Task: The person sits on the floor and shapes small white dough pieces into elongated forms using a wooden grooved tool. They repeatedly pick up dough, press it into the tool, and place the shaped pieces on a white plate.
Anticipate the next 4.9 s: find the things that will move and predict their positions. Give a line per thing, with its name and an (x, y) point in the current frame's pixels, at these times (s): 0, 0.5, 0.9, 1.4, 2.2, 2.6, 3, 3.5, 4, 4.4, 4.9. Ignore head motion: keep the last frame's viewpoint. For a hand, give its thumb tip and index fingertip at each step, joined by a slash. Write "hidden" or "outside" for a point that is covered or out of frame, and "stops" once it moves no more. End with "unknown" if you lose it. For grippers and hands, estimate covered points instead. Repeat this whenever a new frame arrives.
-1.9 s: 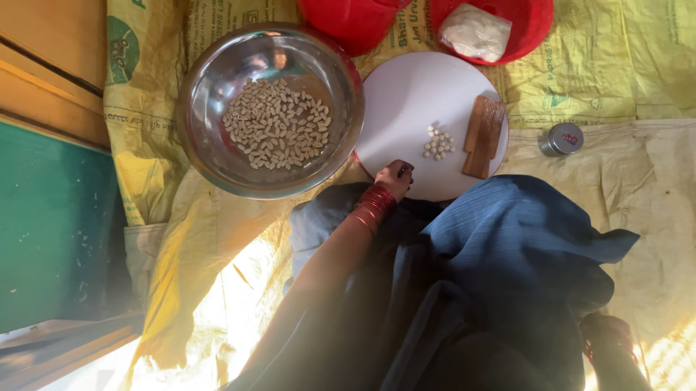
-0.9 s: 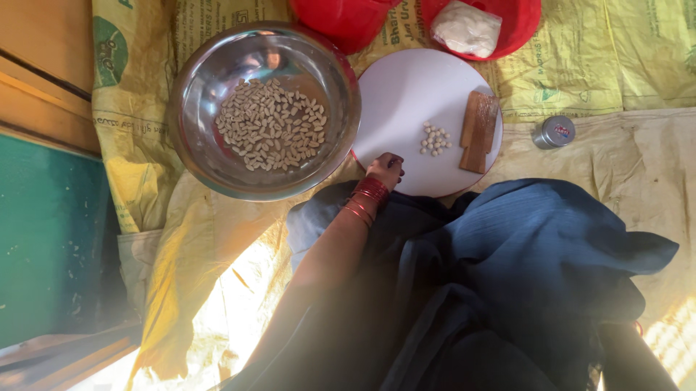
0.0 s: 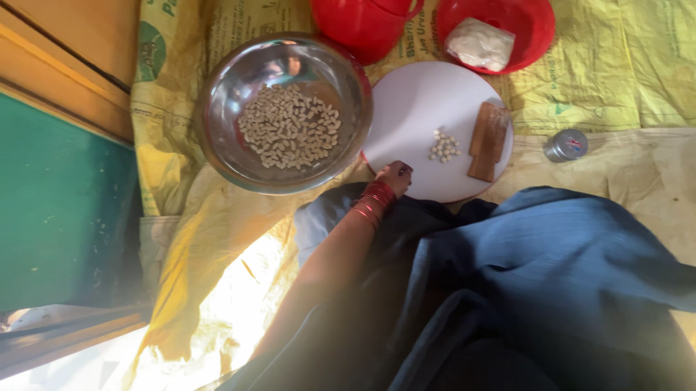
hand-rolled strip of white dough: hidden hidden hidden (571, 177) (568, 149) hidden hidden hidden hidden (450, 143) (443, 158)
left hand: (409, 170)/(410, 170) (415, 179)/(414, 178) (417, 174)/(415, 172) (403, 161)/(404, 160) (368, 156)/(362, 147) (351, 143)/(343, 146) (364, 143)/(350, 146) (361, 144)/(346, 142) (366, 146)/(350, 147) (397, 112)/(408, 111) (431, 119)/(449, 108)
right hand: (598, 245)/(596, 255) (550, 206)/(549, 212) (542, 193)/(541, 195) (551, 174)/(559, 171) (555, 154)/(554, 155) (507, 122)/(505, 119) (506, 128)/(505, 116) (503, 131)/(501, 128) (507, 123)/(505, 113) (449, 121)/(436, 114) (490, 122)/(463, 108)

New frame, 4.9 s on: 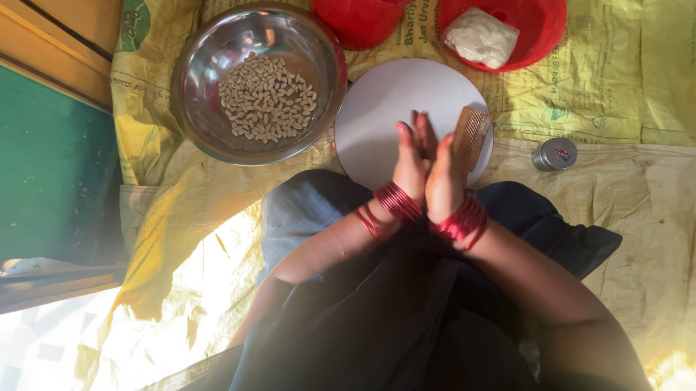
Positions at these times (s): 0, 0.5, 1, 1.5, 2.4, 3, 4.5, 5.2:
hand-rolled strip of white dough: (413, 166) (406, 179) (387, 188) (385, 194) (397, 172) (391, 169) (361, 167) (374, 165)
small white dough ball: hidden hidden hidden hidden hidden (401, 162) (449, 129) (440, 145)
left hand: (397, 126)/(425, 113) (373, 129)/(432, 151) (362, 143)/(409, 166) (364, 141)/(404, 157) (397, 166)/(401, 174) (393, 163)/(396, 170) (372, 148)/(376, 150) (382, 156)/(385, 153)
right hand: (454, 137)/(433, 116) (446, 127)/(438, 126) (395, 177)/(387, 168) (384, 181)/(384, 175) (403, 167)/(403, 162) (399, 167)/(396, 158) (454, 128)/(448, 127) (441, 148)/(436, 143)

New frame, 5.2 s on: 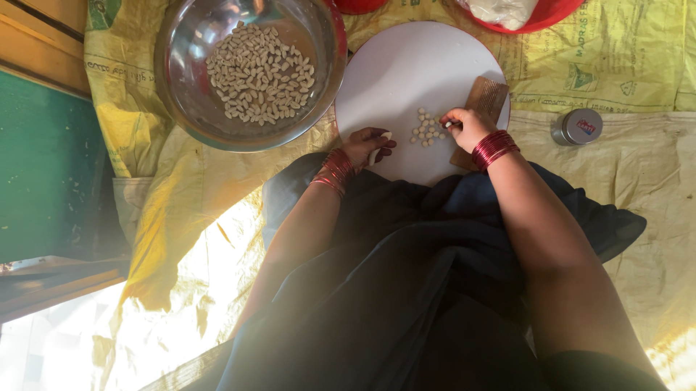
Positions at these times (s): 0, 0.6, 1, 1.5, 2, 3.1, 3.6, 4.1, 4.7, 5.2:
hand-rolled strip of white dough: (377, 148) (385, 147) (388, 156) (396, 152) (393, 149) hidden hidden hidden (386, 135) (387, 141)
small white dough ball: hidden hidden hidden hidden (406, 143) (443, 109) (446, 108) (444, 108) (471, 99) (439, 137)
left hand: (385, 138)/(388, 134) (392, 144)/(395, 140) (396, 149)/(399, 148) (397, 150)/(400, 152) (395, 148)/(399, 148) (385, 136)/(391, 131) (385, 136)/(391, 129) (385, 137)/(392, 129) (388, 138)/(393, 136) (388, 138)/(394, 138)
right hand: (448, 127)/(443, 121) (442, 129)/(437, 120) (401, 151)/(398, 144) (407, 147)/(403, 142) (404, 147)/(404, 141) (449, 106)/(438, 106) (451, 113)/(448, 103) (453, 112)/(450, 104) (470, 93)/(471, 94) (436, 143)/(440, 136)

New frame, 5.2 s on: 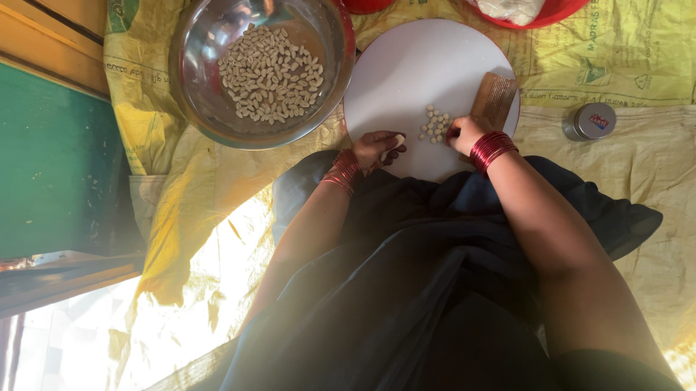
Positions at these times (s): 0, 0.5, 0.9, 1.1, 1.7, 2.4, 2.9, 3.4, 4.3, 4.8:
small white dough ball: hidden hidden hidden hidden (411, 144) (445, 107) (458, 112) (451, 114) (458, 117) (451, 138)
right hand: (447, 143)/(451, 136) (410, 155)/(403, 139) (412, 142)/(415, 127) (413, 139)/(415, 128) (408, 151)/(405, 140) (441, 114)/(446, 108) (463, 110)/(453, 108) (456, 110)/(454, 114) (455, 121)/(456, 114) (453, 144)/(453, 138)

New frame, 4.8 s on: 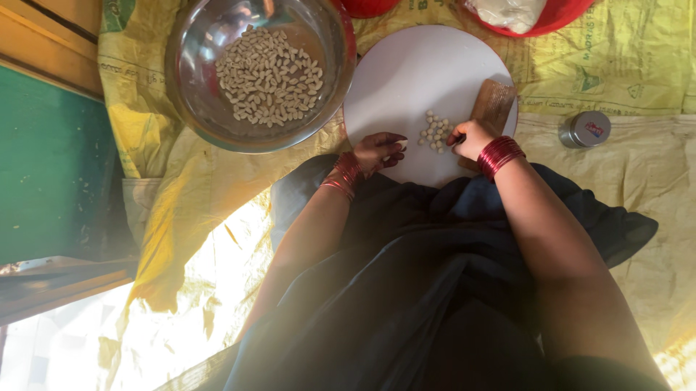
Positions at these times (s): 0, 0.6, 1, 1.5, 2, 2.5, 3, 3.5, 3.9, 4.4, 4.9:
hand-rolled strip of white dough: (400, 143) (406, 150) (400, 152) (399, 155) (403, 152) (404, 151) (398, 151) (398, 141) (401, 146) (400, 152) (402, 159)
right hand: (452, 150)/(451, 144) (430, 142)/(428, 132) (406, 151)/(405, 143) (407, 159)/(408, 150) (411, 149)/(406, 144) (407, 154)/(403, 140) (407, 146)/(412, 145) (547, 82)/(541, 86) (548, 93)/(561, 88) (403, 155)/(395, 134) (444, 112)/(444, 105)

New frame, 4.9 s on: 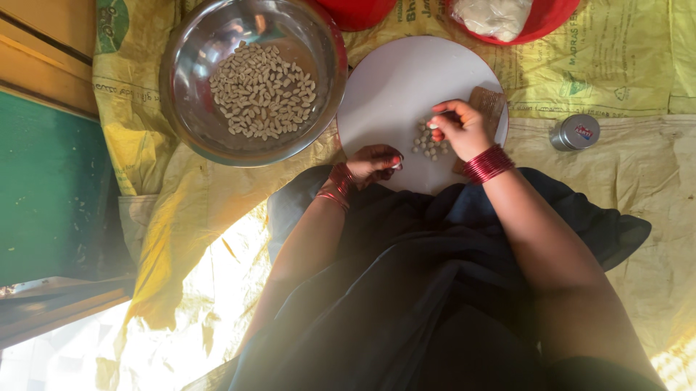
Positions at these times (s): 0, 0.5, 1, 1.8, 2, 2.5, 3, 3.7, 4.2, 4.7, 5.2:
small white dough ball: (432, 125) (438, 121) (446, 116) (448, 124) (447, 146) hidden hidden hidden hidden hidden hidden
small white dough ball: hidden hidden hidden hidden hidden hidden hidden hidden (413, 137) (433, 123) (435, 126)
right hand: (435, 117)/(434, 110) (443, 125)/(448, 117) (454, 110)/(450, 114) (449, 124)/(451, 124) (446, 154)/(449, 145) (425, 147)/(423, 139) (405, 162)/(405, 157) (402, 161)/(403, 153) (414, 139)/(413, 139) (435, 129)/(429, 122) (441, 124)/(434, 123)

